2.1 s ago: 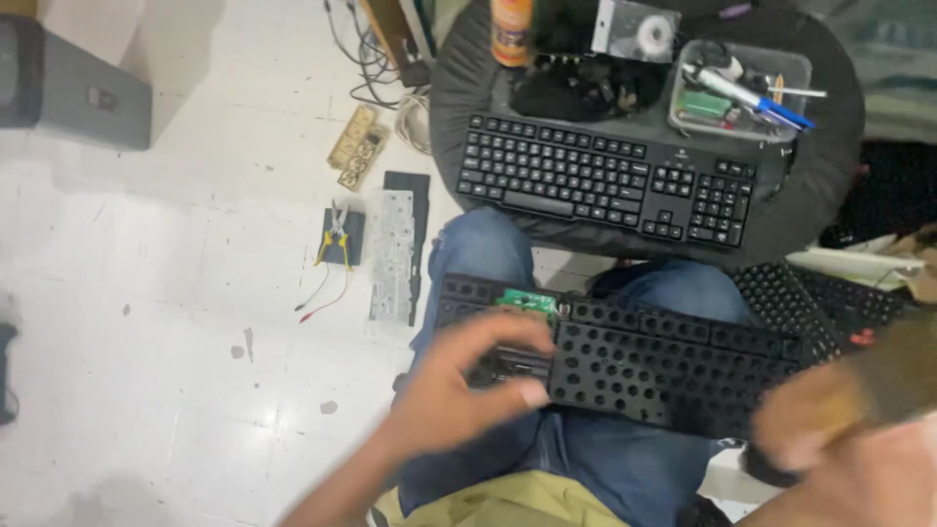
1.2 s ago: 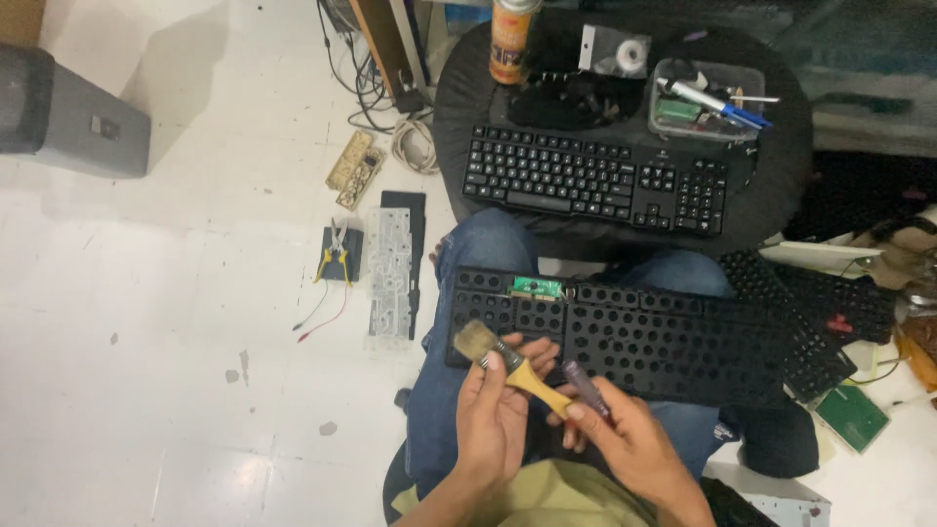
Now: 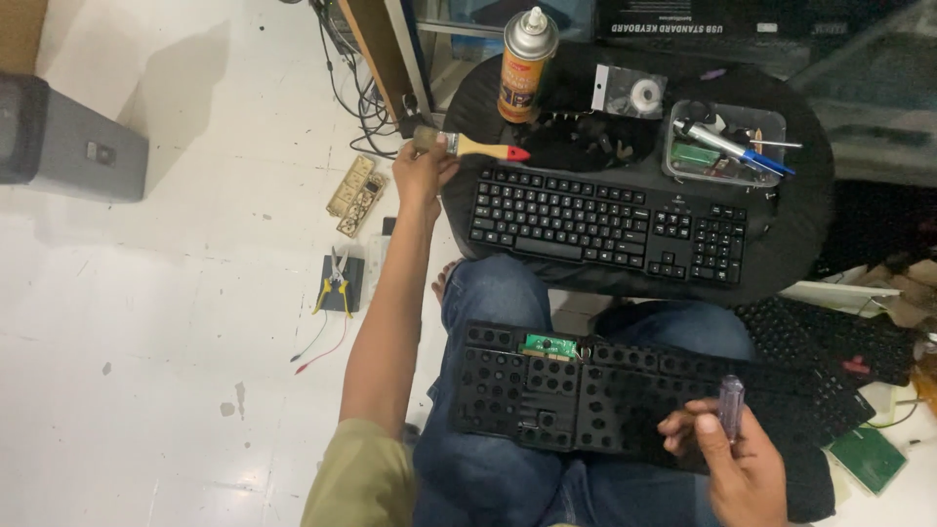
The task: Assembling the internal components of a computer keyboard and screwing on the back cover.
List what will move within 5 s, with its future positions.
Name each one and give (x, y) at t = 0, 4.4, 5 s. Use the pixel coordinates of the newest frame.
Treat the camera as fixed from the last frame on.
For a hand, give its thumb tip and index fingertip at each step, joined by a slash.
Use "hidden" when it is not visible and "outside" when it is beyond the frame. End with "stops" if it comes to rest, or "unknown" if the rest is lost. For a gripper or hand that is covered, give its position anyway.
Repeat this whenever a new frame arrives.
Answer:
wooden paintbrush with red tip: (468, 146) (491, 141) (491, 141)
screwdriver with translucent handle: (731, 407) hidden (856, 495)
clear circuit membrane sheet: (373, 271) (378, 299) (263, 342)
left hand: (444, 137)/(435, 138) (344, 354)/(329, 363) (223, 337)/(207, 313)

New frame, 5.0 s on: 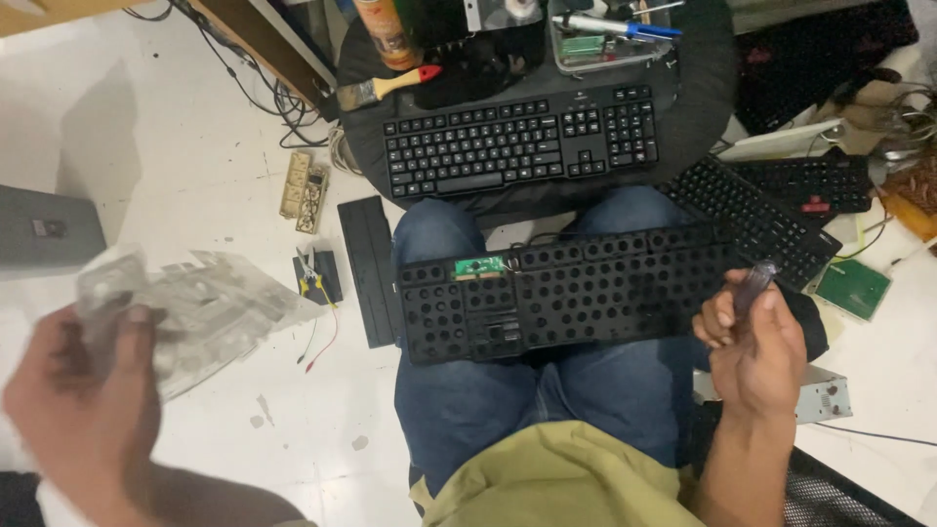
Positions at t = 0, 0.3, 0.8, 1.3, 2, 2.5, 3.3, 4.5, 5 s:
screwdriver with translucent handle: (754, 287) (822, 298) (807, 301) (824, 314) (854, 351) (756, 412) (693, 104) (677, 97) (677, 97)
translucent rubber dome sheet: hidden hidden (628, 329) (583, 316) (567, 301) (562, 291) (566, 288) (552, 292) (557, 292)
clear circuit membrane sheet: (198, 315) (156, 364) (618, 313) (583, 300) (611, 294) (568, 421) (575, 401) stops
left hand: (144, 313)/(125, 297) (51, 414)/(123, 387) (481, 282)/(464, 254) (418, 308)/(417, 301) (419, 338)/(415, 328) (412, 418)/(403, 408) (421, 315)/(404, 304) (416, 294)/(410, 300) (421, 302)/(417, 305)
right hand: (766, 295)/(728, 277) (846, 300)/(791, 282) (797, 300)/(775, 297) (763, 289)/(790, 307) (788, 313)/(812, 354) (720, 414)/(744, 428) (686, 94)/(695, 88) (739, 256)/(738, 259) (748, 250)/(748, 251)

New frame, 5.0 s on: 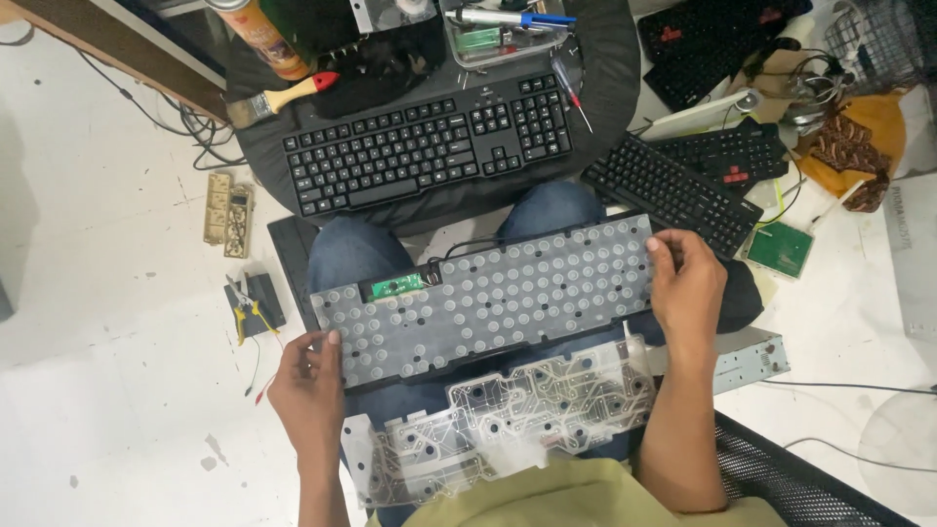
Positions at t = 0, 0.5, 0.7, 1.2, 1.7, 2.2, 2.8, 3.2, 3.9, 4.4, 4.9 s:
left hand: (332, 336)/(331, 339) (390, 329)/(369, 317) (522, 341)/(491, 280) (542, 337)/(505, 269) (561, 326)/(528, 256) (578, 315)/(550, 248) (595, 306)/(573, 243) (597, 301)/(579, 240) (600, 298)/(578, 240) (503, 281)/(489, 249) (473, 291)/(464, 266)
right hand: (656, 242)/(657, 243) (646, 243)/(648, 235) (563, 276)/(574, 237) (552, 291)/(559, 246) (574, 274)/(591, 232) (639, 238)/(648, 220) (626, 221)/(640, 201) (632, 221)/(634, 211) (624, 224)/(627, 208) (577, 239)/(576, 224) (573, 237)/(573, 221)

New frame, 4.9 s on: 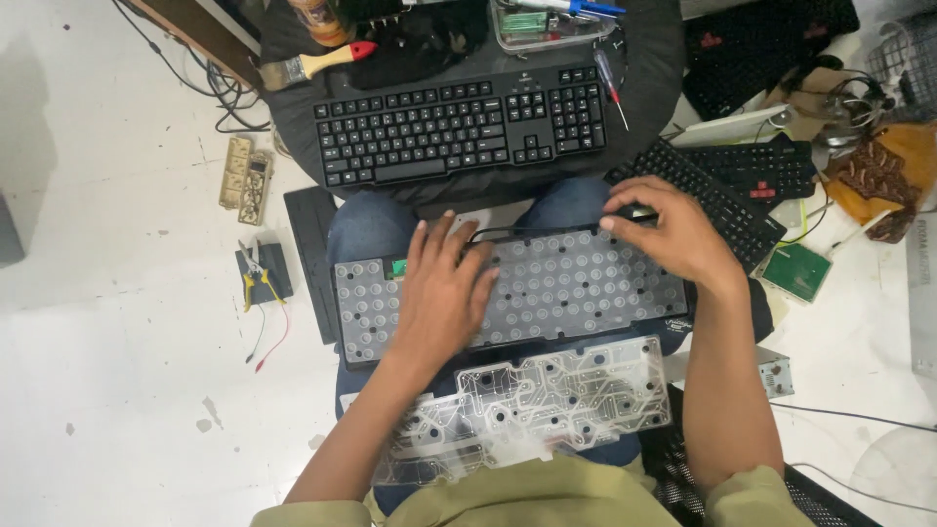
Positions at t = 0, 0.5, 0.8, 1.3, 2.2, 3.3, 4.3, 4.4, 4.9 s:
left hand: (498, 272)/(491, 246) (594, 312)/(598, 252) (602, 313)/(596, 253) (607, 317)/(596, 254) (519, 339)/(491, 278) (430, 361)/(373, 311) (348, 342)/(336, 324) (347, 332)/(336, 324) (353, 323)/(336, 324)
right hand: (605, 228)/(606, 212) (610, 263)/(610, 244) (609, 254)/(609, 236) (608, 257)/(599, 239) (567, 288)/(577, 245) (554, 302)/(567, 251) (552, 301)/(567, 253) (532, 303)/(541, 265) (405, 365)/(385, 332)

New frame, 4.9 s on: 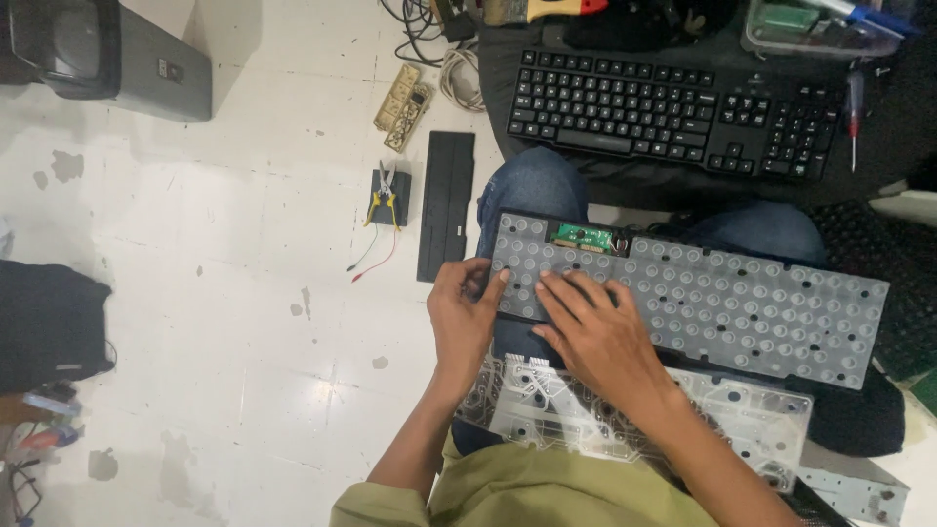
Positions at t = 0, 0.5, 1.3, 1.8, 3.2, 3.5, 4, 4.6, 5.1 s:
translucent rubber dome sheet: (684, 302) (682, 299) (680, 299) (678, 298) (680, 299) (679, 300) (678, 300) (669, 294) (653, 293)
left hand: (505, 271)/(487, 266) (494, 264)/(491, 264) (517, 294)/(479, 265) (523, 291)/(478, 254) (497, 310)/(515, 309) (496, 310)/(509, 308) (478, 324)/(495, 311) (570, 342)/(574, 283) (569, 345)/(571, 283)
right hand: (539, 327)/(533, 289) (535, 329)/(532, 291) (536, 324)/(533, 290) (536, 319)/(534, 284) (536, 319)/(532, 314) (536, 325)/(530, 320) (535, 337)/(523, 324) (558, 347)/(576, 288) (702, 332)/(750, 289)

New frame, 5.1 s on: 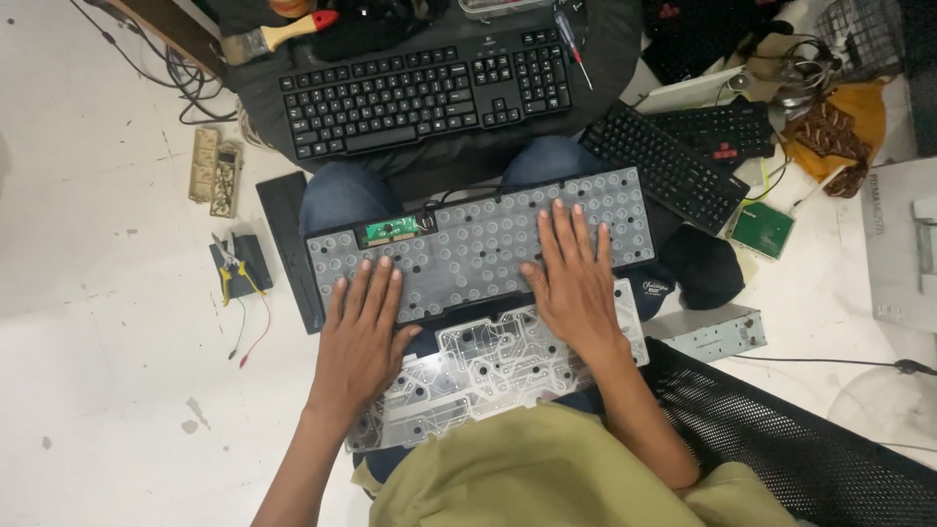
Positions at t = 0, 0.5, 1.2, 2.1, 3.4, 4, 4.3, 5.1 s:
clear circuit membrane sheet: (490, 366) (490, 366) (490, 366) (502, 381) (484, 250) (486, 245) (488, 244) (461, 253)
black keyboard shell with green circuit board: (483, 250) (483, 250) (483, 250) (483, 250) (482, 249) (484, 244) (486, 243) (459, 251)
left hand: (422, 327)/(401, 272) (423, 327)/(401, 273) (422, 339)/(393, 281) (331, 434)/(310, 414) (316, 279)/(298, 263) (316, 277)/(302, 259) (298, 282)/(281, 260) (338, 292)/(256, 273)
right hand: (519, 265)/(539, 213) (527, 268)/(553, 214) (570, 260)/(582, 208) (662, 321)/(661, 311) (625, 199)/(635, 183) (632, 197)/(643, 176) (652, 198)/(664, 176) (604, 228)/(633, 179)

